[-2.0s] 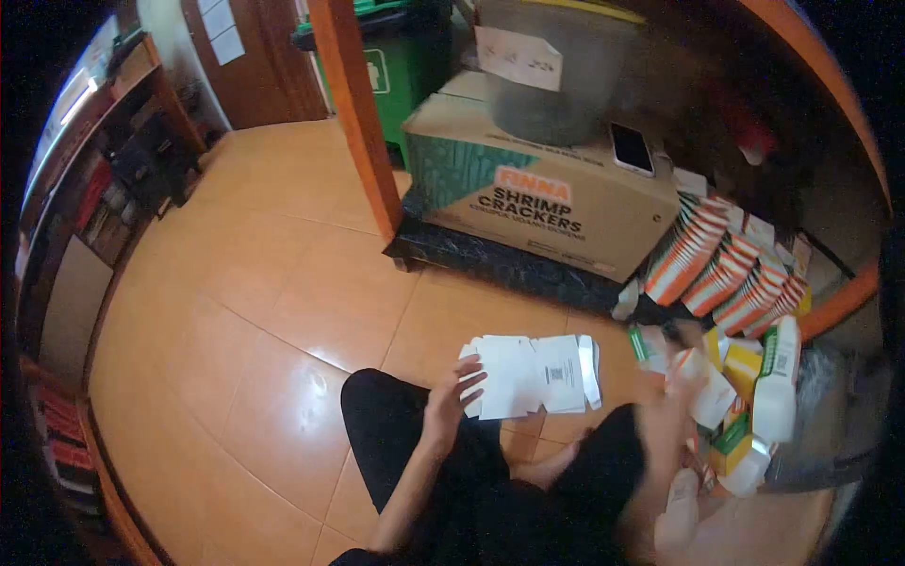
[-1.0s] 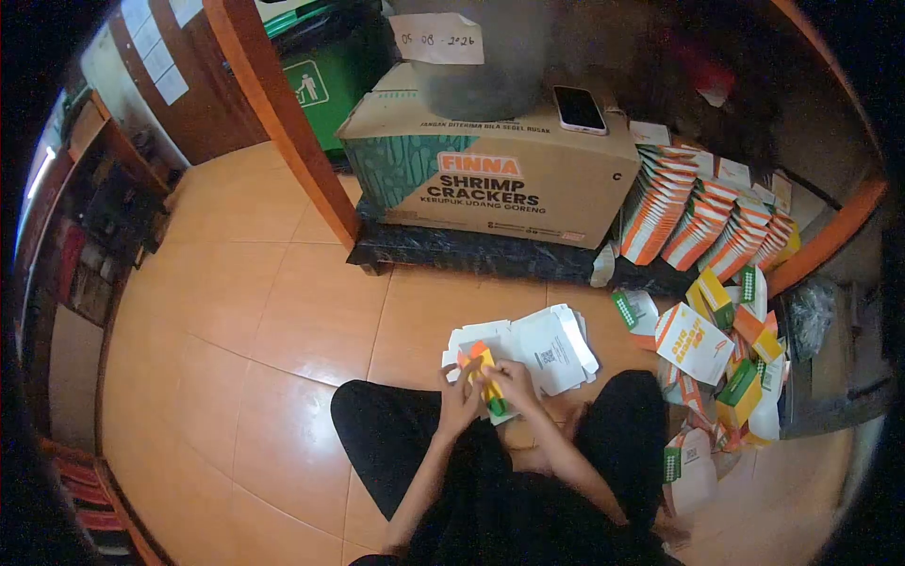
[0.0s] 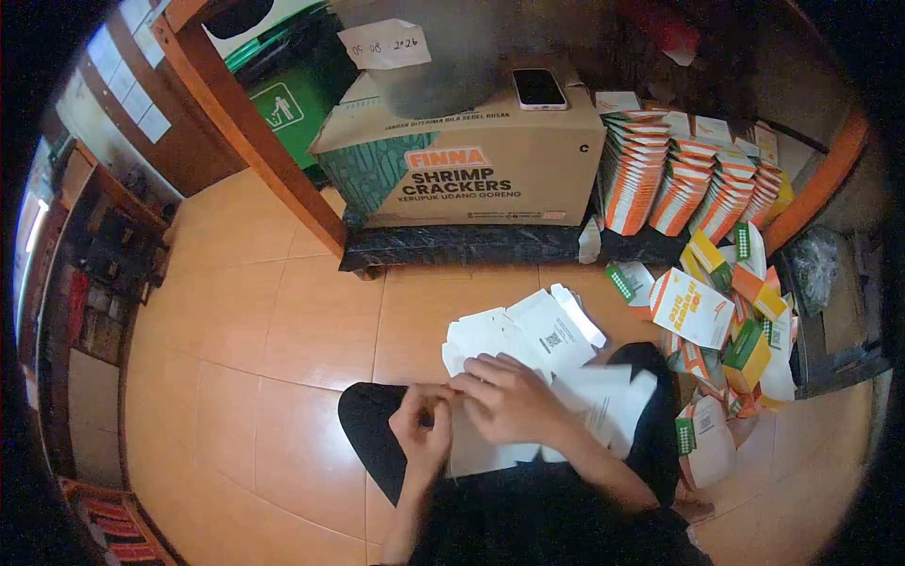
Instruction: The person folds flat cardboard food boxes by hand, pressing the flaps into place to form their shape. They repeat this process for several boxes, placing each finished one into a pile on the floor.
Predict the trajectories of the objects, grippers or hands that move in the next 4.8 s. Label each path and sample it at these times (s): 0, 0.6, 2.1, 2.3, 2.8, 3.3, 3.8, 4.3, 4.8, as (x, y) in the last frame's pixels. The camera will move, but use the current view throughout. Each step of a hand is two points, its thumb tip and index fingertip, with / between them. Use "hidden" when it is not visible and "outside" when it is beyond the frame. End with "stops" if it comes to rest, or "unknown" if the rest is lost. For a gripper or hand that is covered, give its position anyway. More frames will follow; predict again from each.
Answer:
white, orange, yellow and green cardboard food box: (544, 417) (429, 381) (425, 381) (428, 357) (429, 382) (420, 367) (423, 363) (376, 403) (420, 398)
left hand: (442, 394)/(442, 392) (434, 396)/(420, 377) (512, 411)/(473, 346) (473, 398)/(459, 386) (449, 398)/(449, 386) (445, 397)/(440, 384) (489, 407)/(456, 376) (452, 395)/(447, 389) (452, 399)/(454, 389)
right hand: (467, 399)/(460, 384) (461, 402)/(450, 382) (492, 373)/(483, 328) (499, 355)/(492, 339) (475, 396)/(465, 368) (464, 410)/(464, 392) (501, 374)/(505, 366) (472, 409)/(458, 385) (484, 404)/(473, 394)

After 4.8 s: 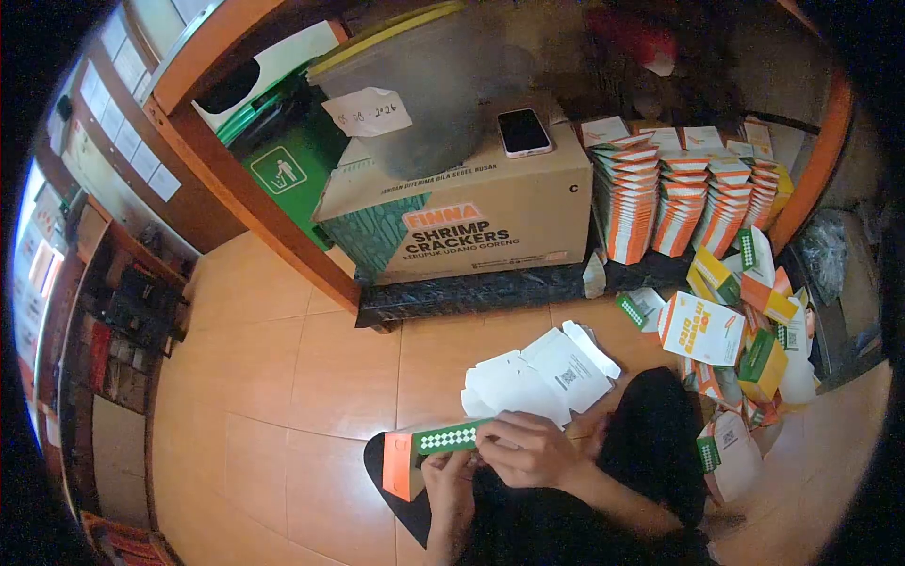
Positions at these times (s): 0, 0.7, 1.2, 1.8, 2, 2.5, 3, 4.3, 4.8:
white, orange, yellow and green cardboard food box: (431, 450) (459, 420) (480, 447) (463, 432) (436, 423) (411, 412) (411, 460) (433, 441) (436, 467)
left hand: (464, 447)/(466, 438) (449, 426)/(456, 407) (460, 437)/(452, 435) (474, 440)/(466, 430) (460, 437)/(457, 427) (451, 427)/(427, 407) (462, 445)/(449, 439) (514, 444)/(501, 421) (486, 442)/(482, 422)
right hand: (492, 451)/(481, 444) (497, 438)/(485, 425) (500, 446)/(494, 429) (491, 446)/(486, 430) (475, 454)/(458, 423) (489, 435)/(486, 423) (482, 453)/(483, 438) (500, 425)/(495, 399) (495, 433)/(478, 419)

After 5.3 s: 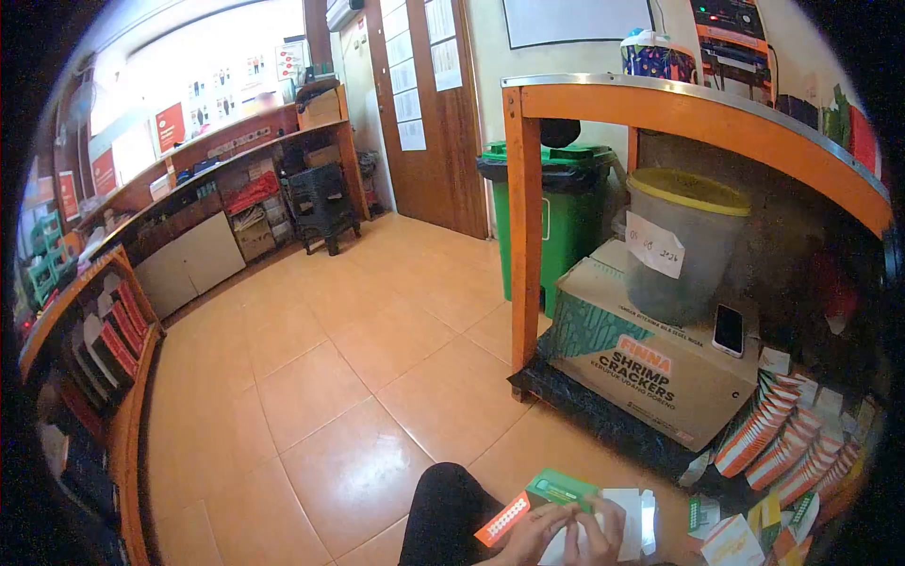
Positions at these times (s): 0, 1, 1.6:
white, orange, yellow and green cardboard food box: (537, 509) (581, 513) (555, 522)
left hand: (554, 512)/(562, 509) (558, 490)/(564, 469) (544, 486)/(549, 475)
right hand: (578, 523)/(581, 515) (596, 500)/(602, 480) (571, 525)/(584, 504)

